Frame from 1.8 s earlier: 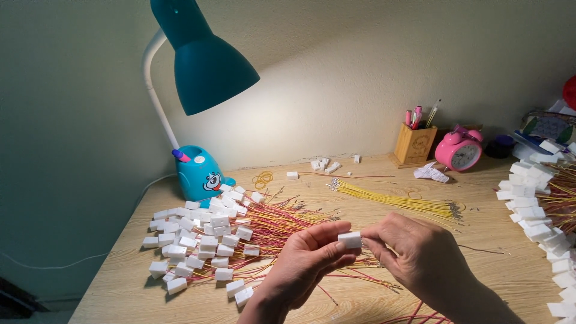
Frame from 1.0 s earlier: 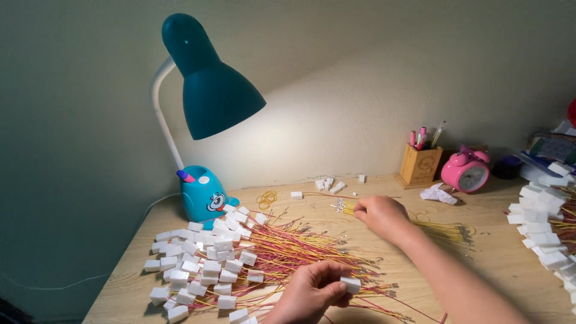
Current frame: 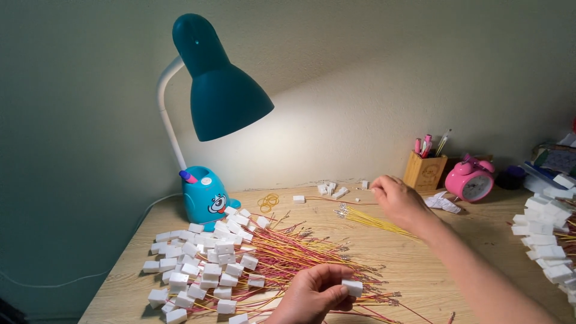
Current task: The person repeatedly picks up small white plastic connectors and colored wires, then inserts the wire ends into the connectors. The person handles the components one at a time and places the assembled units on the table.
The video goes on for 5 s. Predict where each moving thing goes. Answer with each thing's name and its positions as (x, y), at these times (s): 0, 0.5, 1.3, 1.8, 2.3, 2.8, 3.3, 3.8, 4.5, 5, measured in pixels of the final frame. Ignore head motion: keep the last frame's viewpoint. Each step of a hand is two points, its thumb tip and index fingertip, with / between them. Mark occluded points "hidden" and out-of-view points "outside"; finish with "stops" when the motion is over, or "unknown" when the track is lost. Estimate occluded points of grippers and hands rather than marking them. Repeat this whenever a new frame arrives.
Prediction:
yellow wire: (416, 202) (437, 246) (435, 271) (444, 268) (440, 274) (442, 275) (441, 278) (436, 286) (428, 296) (428, 296)
left hand: (349, 286)/(354, 277) (345, 278)/(348, 263) (355, 275)/(357, 282) (357, 278)/(359, 280) (358, 277)/(358, 282) (354, 284)/(357, 266) (357, 287)/(358, 268) (358, 287)/(358, 267) (357, 283)/(359, 270) (356, 283)/(359, 270)
right hand: (374, 189)/(374, 192) (386, 240)/(391, 244) (371, 277)/(380, 283) (377, 279)/(382, 282) (374, 284)/(383, 287) (398, 282)/(406, 291) (392, 283)/(401, 290) (378, 282)/(385, 288) (373, 280)/(377, 287) (375, 280)/(377, 289)

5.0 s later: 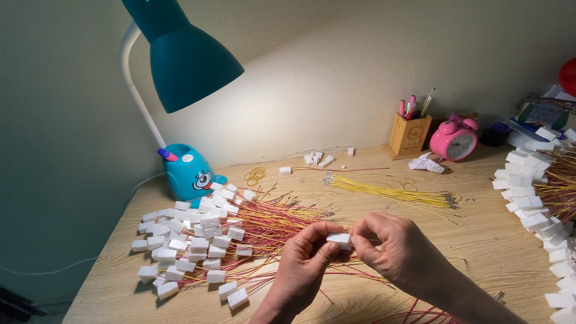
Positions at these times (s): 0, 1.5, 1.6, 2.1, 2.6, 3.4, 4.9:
white connector with red wire: (338, 240) (276, 215) (246, 218) (246, 255) hidden hidden (244, 270)
yellow wire: (405, 250) (335, 226) (316, 220) (311, 250) hidden hidden hidden
white connector with red wire: hidden hidden hidden hidden hidden (343, 284) (343, 250)
left hand: (339, 243)/(341, 232) (273, 221)/(280, 204) (244, 224)/(255, 212) (238, 255)/(246, 247) (291, 257)/(293, 245) (336, 264)/(346, 281) (326, 233)/(341, 236)
right hand: (355, 239)/(357, 247) (372, 230)/(367, 243) (372, 223)/(370, 234) (364, 258)/(359, 249) outside (382, 246)/(389, 246) (362, 241)/(369, 242)

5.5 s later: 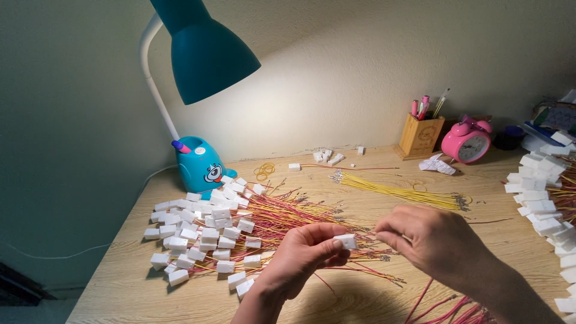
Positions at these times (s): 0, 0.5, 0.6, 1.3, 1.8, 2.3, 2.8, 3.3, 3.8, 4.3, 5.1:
white connector with red wire: (346, 241) (340, 248) (340, 249) (339, 245) (342, 246) (333, 235) (334, 233) (334, 234) (333, 234) (335, 235) (338, 238)
yellow wire: hidden hidden hidden (405, 188) (438, 163) (425, 214) (422, 218) (418, 230) (417, 232) (418, 234) (411, 240)
left hand: (343, 241)/(346, 233) (340, 248)/(345, 242) (342, 248)/(345, 242) (338, 243)/(341, 237) (340, 245)/(344, 238) (331, 237)/(335, 226) (331, 237)/(334, 224) (331, 236)/(334, 224) (331, 236)/(334, 224) (332, 237)/(335, 225) (336, 240)/(338, 228)
right hand: (378, 238)/(379, 234) (376, 196)/(374, 197) (359, 186)/(358, 188) (367, 173)/(369, 181) (402, 153)/(400, 151) (376, 228)/(367, 221) (369, 233)/(360, 215) (374, 230)/(379, 235) (376, 230)/(381, 238) (380, 231)/(383, 239) (358, 237)/(361, 239)

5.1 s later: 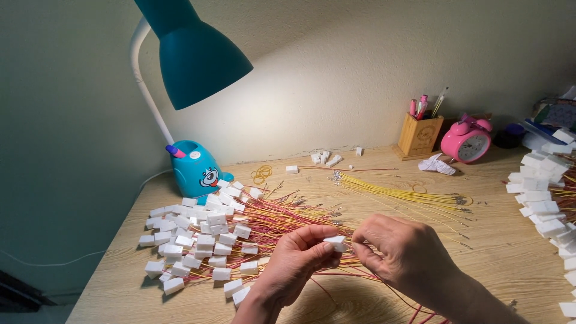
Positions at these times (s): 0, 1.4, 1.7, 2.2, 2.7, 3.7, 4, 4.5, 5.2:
white connector with red wire: (335, 243) (337, 244) (337, 244) (334, 239) (337, 241) (338, 243) (334, 238) (246, 220) (248, 253)
yellow wire: (409, 245) (406, 250) (407, 251) (407, 250) (411, 253) (411, 257) (405, 250) (315, 219) (317, 251)
left hand: (333, 245)/(335, 232) (338, 247)/(340, 236) (339, 247)/(340, 235) (334, 243)/(336, 230) (338, 244)/(339, 232) (341, 247)/(341, 235) (336, 241)/(335, 229) (248, 225)/(254, 214) (242, 254)/(250, 250)
right hand: (355, 243)/(358, 245) (359, 249)/(360, 257) (357, 250)/(358, 257) (353, 245)/(354, 253) (355, 244)/(361, 253) (352, 247)/(354, 253) (353, 238)/(351, 249) (371, 224)/(377, 239) (391, 209)/(394, 206)

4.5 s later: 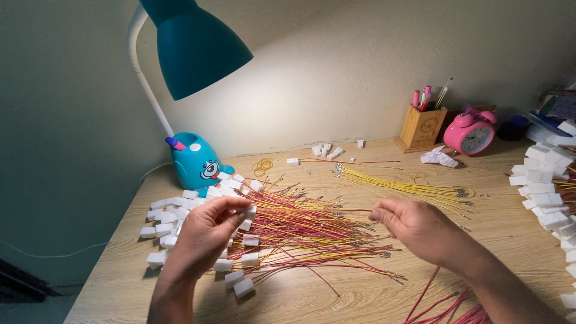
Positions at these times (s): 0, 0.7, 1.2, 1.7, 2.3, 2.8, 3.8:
white connector with red wire: (246, 211) (248, 244) (248, 246) stops
yellow wire: (315, 211) (318, 242) hidden hidden hidden hidden hidden
yellow wire: hidden hidden (400, 193) (400, 192) (382, 207) (403, 266) (418, 320)
left hand: (248, 216)/(254, 205) (243, 245)/(250, 241) (262, 243)/(265, 241) (324, 207)/(323, 194) (324, 201)/(322, 195) (332, 247)/(336, 237) outside
right hand: (372, 215)/(378, 230) (392, 200)/(395, 198) (395, 199)/(401, 200) (412, 187)/(415, 199) (384, 211)/(384, 206) (374, 279)/(377, 274) outside

